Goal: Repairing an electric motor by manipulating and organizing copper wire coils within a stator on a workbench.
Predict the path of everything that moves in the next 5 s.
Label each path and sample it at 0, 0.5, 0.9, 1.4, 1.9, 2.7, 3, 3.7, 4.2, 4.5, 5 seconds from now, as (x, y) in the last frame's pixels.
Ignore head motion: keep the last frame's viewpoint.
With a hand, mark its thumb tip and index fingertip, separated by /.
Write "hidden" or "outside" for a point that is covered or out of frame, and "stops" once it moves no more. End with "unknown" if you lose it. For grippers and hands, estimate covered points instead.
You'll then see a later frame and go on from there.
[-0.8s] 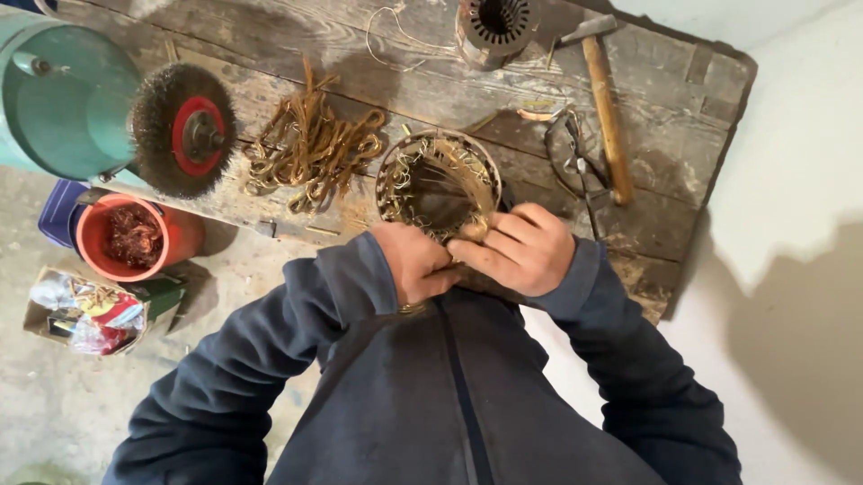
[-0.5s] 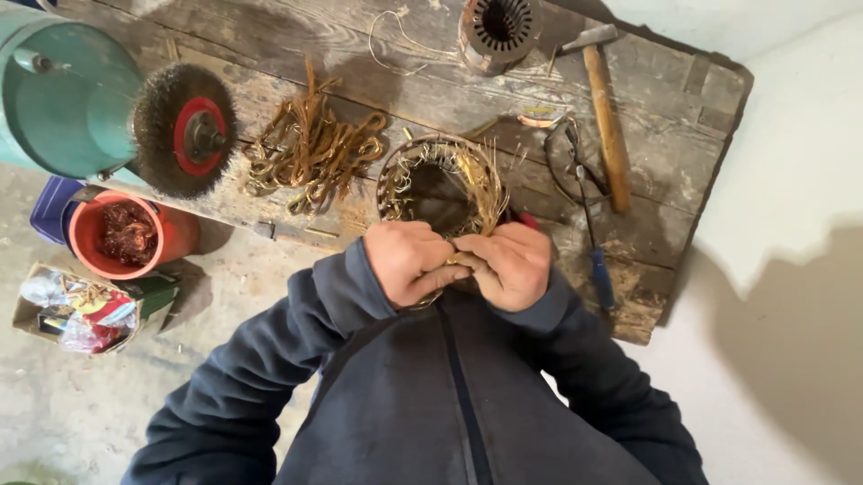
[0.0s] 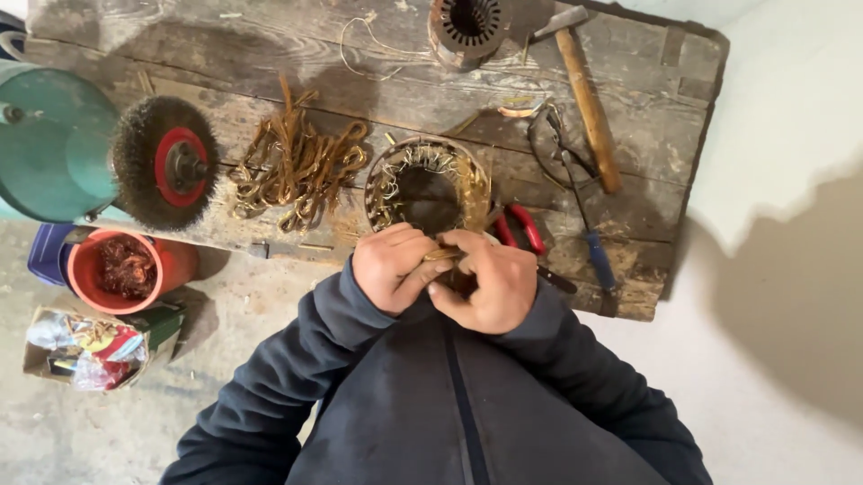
bundle of copper wire: (456, 251) (438, 259) (432, 289) (442, 302) (435, 264) (439, 312) (436, 273) (443, 276) (358, 223) (274, 152) hidden
blue-handled screwdriver: (589, 229) (589, 229) (589, 229) (589, 229) (589, 229) (589, 229) (589, 229) (589, 229) (589, 229) (583, 197) (592, 206)
left hand: (444, 267)/(444, 259) (415, 268)/(424, 275) (407, 294)/(412, 329) (439, 302)/(403, 292) (415, 275)/(412, 302) (407, 304)/(422, 287) (413, 299)/(410, 288) (401, 294)/(402, 274) (340, 223)/(348, 211) (267, 182)/(256, 154) (398, 228)/(391, 178)
right hand: (434, 283)/(446, 234) (441, 274)/(449, 248) (454, 269)/(448, 259) (453, 318)/(463, 328) (440, 269)/(455, 239) (468, 298)/(472, 310) (452, 282)/(461, 245) (455, 297)/(464, 244) (484, 255)/(471, 280) (563, 220)/(579, 210) (591, 242)/(609, 231)

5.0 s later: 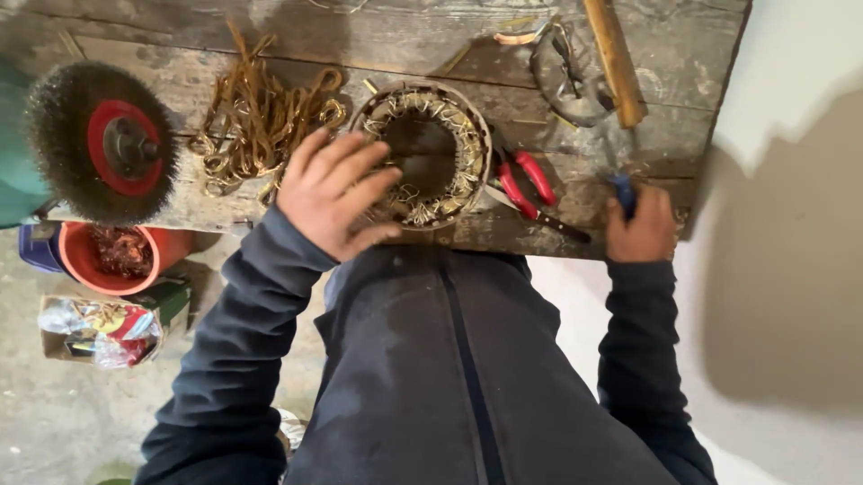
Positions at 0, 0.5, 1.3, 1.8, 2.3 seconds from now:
blue-handled screwdriver: (616, 168) (546, 209) stops
round motor stator with windings: (419, 155) (418, 142) (426, 134) (424, 142) (424, 134)
left hand: (398, 212)/(386, 155) (435, 203)/(427, 190) (441, 211)/(435, 174) (429, 194)/(425, 190) (431, 187)/(424, 184)
right hand: (609, 201)/(629, 189) (600, 247)/(608, 213) (596, 252)/(599, 220) stops

